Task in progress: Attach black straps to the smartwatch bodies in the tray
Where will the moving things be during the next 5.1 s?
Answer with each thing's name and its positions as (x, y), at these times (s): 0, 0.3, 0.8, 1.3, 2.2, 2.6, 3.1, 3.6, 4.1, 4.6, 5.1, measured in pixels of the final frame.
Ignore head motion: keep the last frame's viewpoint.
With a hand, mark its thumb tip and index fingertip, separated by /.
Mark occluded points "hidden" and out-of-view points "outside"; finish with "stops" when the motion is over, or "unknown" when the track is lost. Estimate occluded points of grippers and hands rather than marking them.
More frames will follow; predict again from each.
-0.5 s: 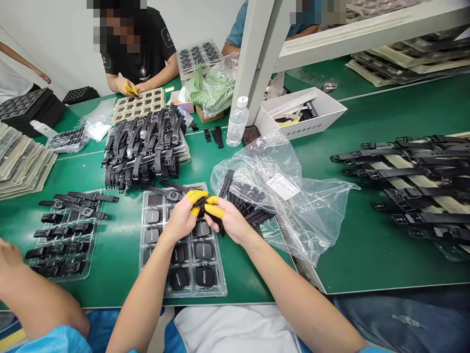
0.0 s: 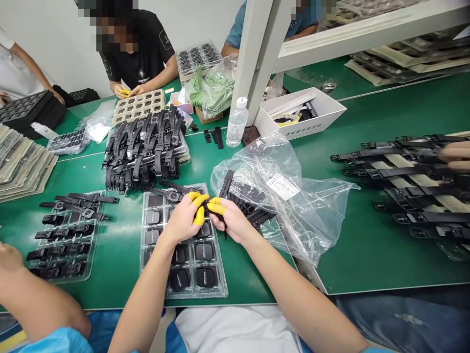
black smartwatch with straps: (205, 206) (204, 206) (194, 201) (204, 204) (207, 204) (205, 207) (194, 196) (153, 197) (153, 198) stops
left hand: (200, 209)/(210, 196) (200, 208)/(210, 198) (172, 187)/(168, 187) (200, 206)/(210, 193) (200, 207)/(211, 194) (200, 209)/(211, 198) (169, 201)/(174, 191) (140, 198)/(143, 198) (142, 195)/(144, 194) (195, 218)/(195, 213) (200, 217)/(195, 215)
right hand: (205, 205)/(211, 209) (205, 204)/(210, 208) (202, 209)/(205, 217) (205, 207)/(207, 209) (207, 205)/(209, 207) (204, 207)/(205, 209) (203, 211)/(202, 213) (227, 190)/(228, 185) (227, 191)/(222, 184) (224, 192)/(220, 187) (228, 186)/(228, 185)

